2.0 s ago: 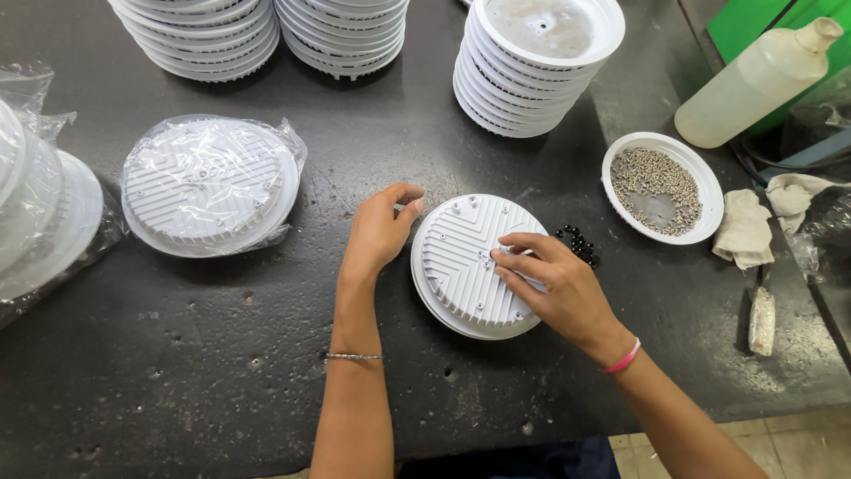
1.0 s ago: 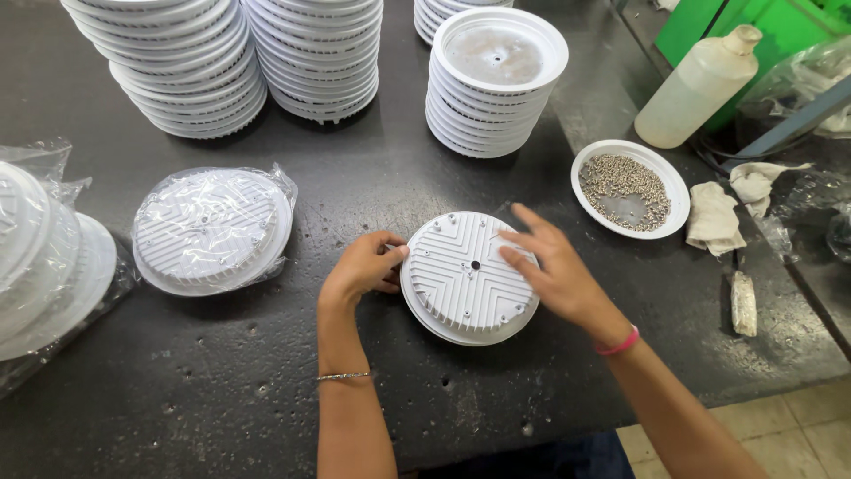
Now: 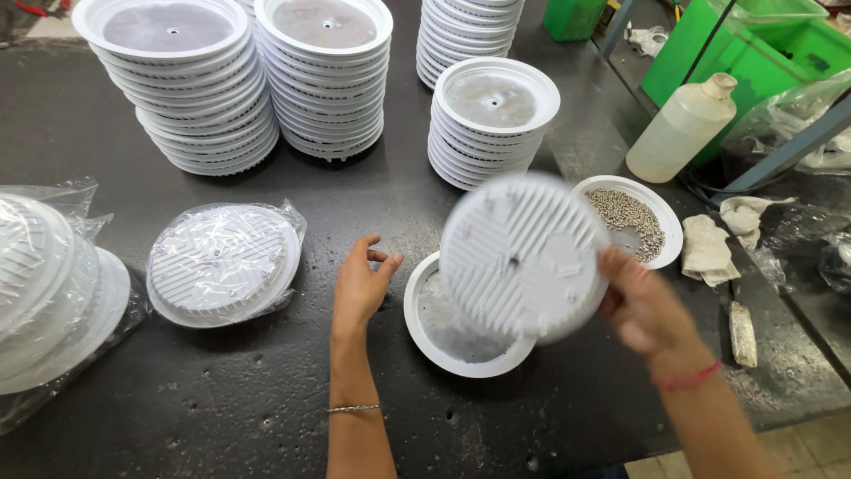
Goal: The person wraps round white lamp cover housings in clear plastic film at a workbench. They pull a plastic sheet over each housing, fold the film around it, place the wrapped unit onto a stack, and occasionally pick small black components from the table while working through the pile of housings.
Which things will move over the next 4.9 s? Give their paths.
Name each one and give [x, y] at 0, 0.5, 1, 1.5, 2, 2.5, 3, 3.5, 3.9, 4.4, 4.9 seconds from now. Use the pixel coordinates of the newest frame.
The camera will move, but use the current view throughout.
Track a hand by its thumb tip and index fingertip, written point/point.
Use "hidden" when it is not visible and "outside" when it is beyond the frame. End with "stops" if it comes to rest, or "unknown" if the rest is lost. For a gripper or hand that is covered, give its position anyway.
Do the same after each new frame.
white round ribbed lamp housing: [521, 259] [507, 76] [498, 90] [502, 96] stops
white round ribbed lamp housing: [471, 314] [471, 314] [471, 314] [471, 314] [475, 310] [501, 261] [478, 305] [466, 308] [465, 314] [456, 319] [459, 319]
small black grommet: [513, 262] [503, 80] [495, 94] stops
left hand: [399, 257]/[373, 236] [391, 253]/[369, 235] [391, 254]/[370, 237] [387, 258]/[373, 243] [389, 245]/[385, 238] [393, 231]/[418, 243] [415, 240]/[433, 259] [419, 253]/[428, 262] [422, 257]/[425, 261] [422, 268]/[419, 268] [424, 266]/[421, 267]
right hand: [607, 251]/[588, 248] [513, 116]/[502, 108] [495, 124]/[493, 117] [519, 251]/[515, 219] [471, 397]/[470, 344] [571, 269]/[545, 260] [555, 305]/[527, 298] [542, 317]/[509, 312] [554, 330]/[527, 324] [548, 280]/[549, 266] [540, 289]/[542, 281]

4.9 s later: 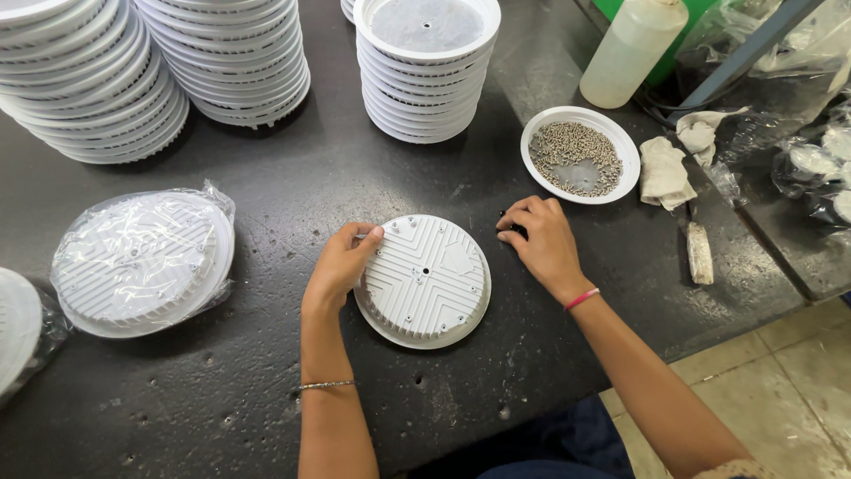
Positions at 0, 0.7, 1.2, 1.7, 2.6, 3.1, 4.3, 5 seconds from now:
small black grommet: [501, 230] [493, 231] [426, 266] [427, 270] [429, 267] [429, 267] hidden [430, 265]
left hand: [379, 230]/[378, 232] [381, 230]/[380, 231] [388, 228]/[383, 228] [388, 227]/[384, 228] [389, 226]/[384, 227] [389, 227]/[384, 228] [386, 230]/[383, 231] [391, 225]/[386, 208]
right hand: [501, 237]/[503, 228] [494, 233]/[493, 227] [436, 273]/[430, 264] [438, 279]/[433, 268] [435, 273]/[429, 260] [434, 275]/[428, 263] [451, 273]/[430, 272] [500, 245]/[484, 238]

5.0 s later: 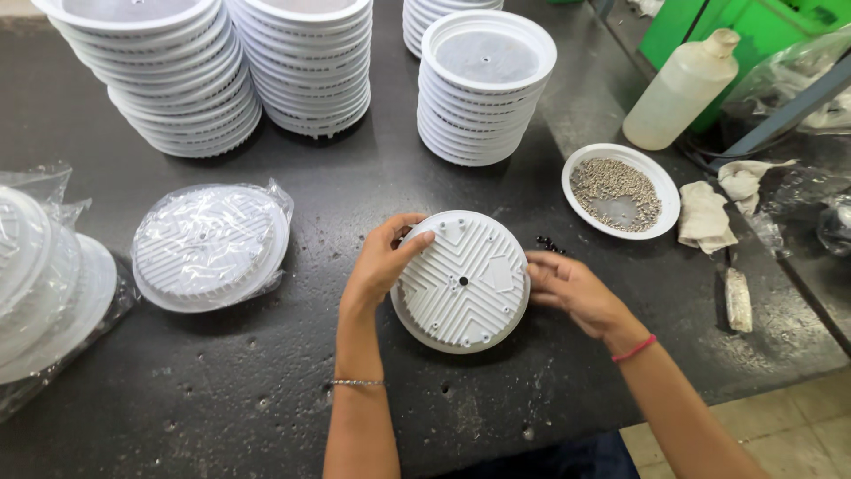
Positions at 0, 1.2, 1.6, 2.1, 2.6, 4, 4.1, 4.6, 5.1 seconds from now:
white round ribbed lamp housing: [461, 281] [495, 36] [497, 45] stops
white round ribbed lamp housing: [210, 245] [210, 245] [210, 245] [226, 236] [365, 231] [445, 296] [447, 295] [468, 301] [499, 323]
white round ribbed lamp housing: hidden hidden hidden hidden hidden hidden hidden [438, 303] [466, 325]
clear plastic bag: [214, 245] [214, 245] [214, 245] [232, 236] [371, 233] [457, 299] [458, 297] [448, 301] [475, 320]
small black grommet: [463, 281] [491, 41] [491, 45] stops
left hand: [431, 237]/[427, 222] [359, 193]/[364, 184] [335, 194]/[319, 182] [217, 244]/[145, 273] [345, 242]/[300, 215] [398, 302]/[382, 296] [411, 299]/[384, 294] [464, 286]/[414, 248] [485, 307]/[477, 285]
right hand: [532, 268]/[516, 261] [505, 70]/[493, 63] [490, 94]/[482, 52] [521, 281]/[506, 254] [517, 335]/[508, 317] [542, 302]/[547, 284] [542, 304]/[545, 285] [519, 297]/[521, 258] [507, 314]/[496, 278]

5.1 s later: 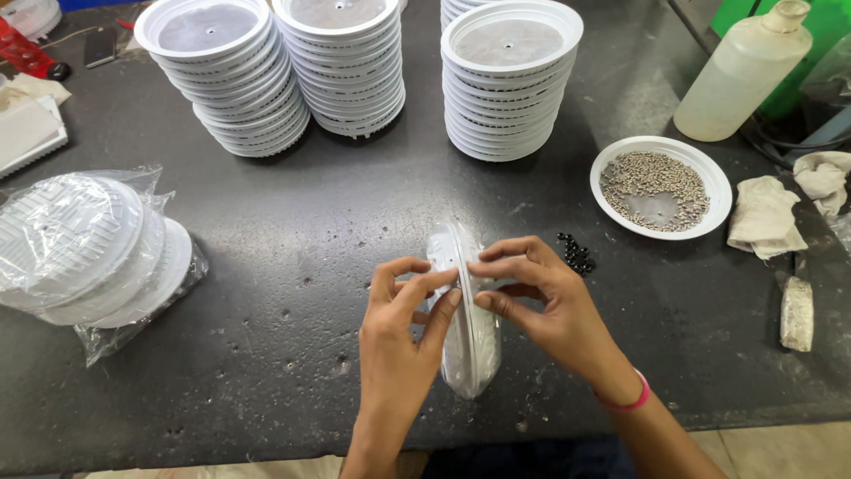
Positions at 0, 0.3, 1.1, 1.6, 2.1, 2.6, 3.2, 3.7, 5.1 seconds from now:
white round ribbed lamp housing: [477, 311] [476, 320] [492, 315] [465, 333] hidden hidden hidden hidden hidden
white round ribbed lamp housing: [449, 311] [447, 320] [457, 315] [432, 330] [427, 327] [442, 322] [446, 320] [508, 326] [455, 262]
clear plastic bag: [464, 309] [462, 319] [476, 311] [452, 326] [442, 326] [483, 327] [480, 323] [479, 324] [255, 309]
left hand: [457, 293]/[453, 272] [451, 308]/[443, 303] [459, 309]/[421, 267] [417, 274]/[417, 279] [462, 278]/[458, 278] [392, 269]/[384, 252] [375, 324]/[376, 329] [419, 305]/[404, 301] [285, 336]/[216, 316]
right hand: [482, 303]/[472, 267] [478, 319]/[479, 306] [515, 299]/[508, 267] [561, 285]/[559, 274] [505, 329]/[501, 282] [551, 332]/[569, 282] [511, 292]/[505, 283] [579, 300]/[567, 291] [460, 347]/[450, 332]

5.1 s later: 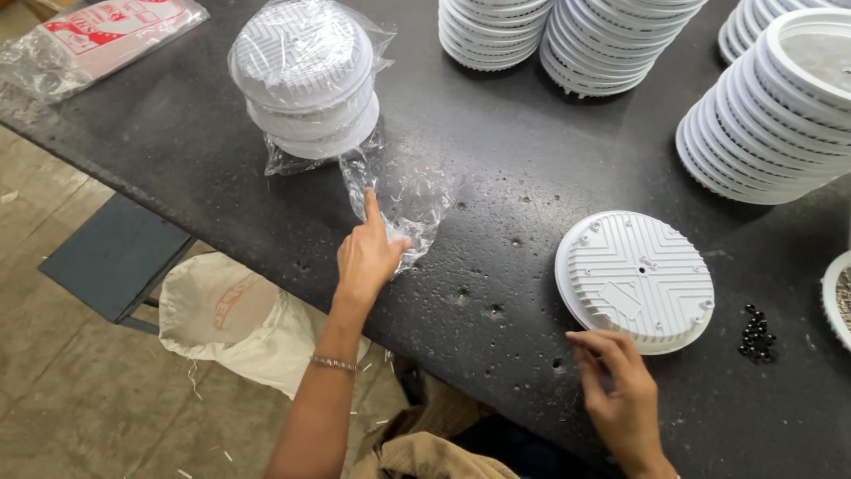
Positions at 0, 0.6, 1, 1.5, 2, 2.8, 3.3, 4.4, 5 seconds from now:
white round ribbed lamp housing: [636, 278] [636, 278] [636, 278] [636, 278] [636, 278] [617, 279] [620, 303] [613, 292] [618, 292]
clear plastic bag: [396, 206] [379, 221] [185, 266] hidden hidden hidden hidden hidden hidden
small black grommet: hidden hidden hidden hidden hidden hidden hidden [742, 353] [722, 325]
left hand: [408, 244]/[364, 194] [358, 240]/[355, 215] [169, 280]/[161, 267] [238, 328]/[224, 301] [241, 165]/[216, 135] [570, 215]/[570, 213] [550, 244]/[547, 253] [554, 239]/[558, 241] [560, 220]/[564, 215]
right hand: [578, 354]/[577, 335] [562, 354]/[558, 339] [563, 354]/[560, 340] [561, 356]/[558, 344] [550, 367]/[541, 351] [682, 351]/[682, 328] [680, 281]/[663, 259] [760, 360]/[767, 348] [733, 331]/[738, 324]

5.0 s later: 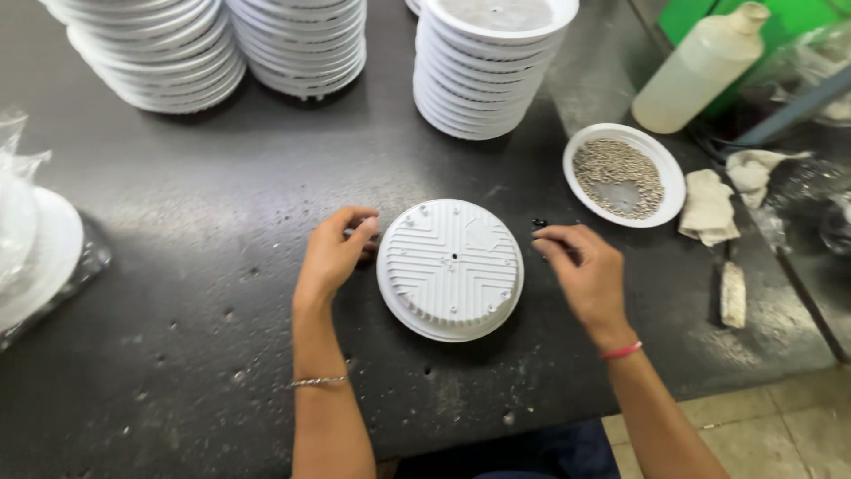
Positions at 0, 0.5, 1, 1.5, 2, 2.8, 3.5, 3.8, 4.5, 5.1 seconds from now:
white round ribbed lamp housing: [451, 266] [451, 266] [451, 266] [451, 266] [451, 266] [452, 266] [518, 155] outside outside [496, 10]
small black grommet: [536, 238] [459, 252] [461, 252] [462, 254] [460, 255] [457, 257] [499, 171] outside hidden hidden
left hand: [371, 223]/[374, 214] [368, 216]/[368, 207] [368, 217]/[366, 207] [367, 220]/[364, 210] [365, 220]/[362, 208] [383, 239]/[385, 235] [370, 215]/[364, 202] [356, 211]/[350, 201] [359, 214]/[353, 206] [360, 217]/[356, 207]
right hand: [542, 245]/[543, 237] [464, 262]/[462, 251] [463, 262]/[462, 251] [477, 262]/[464, 246] [484, 266]/[461, 259] [528, 257]/[529, 231] [603, 186]/[593, 163] [535, 13]/outside [483, 49]/[498, 3] [446, 341]/[433, 320]

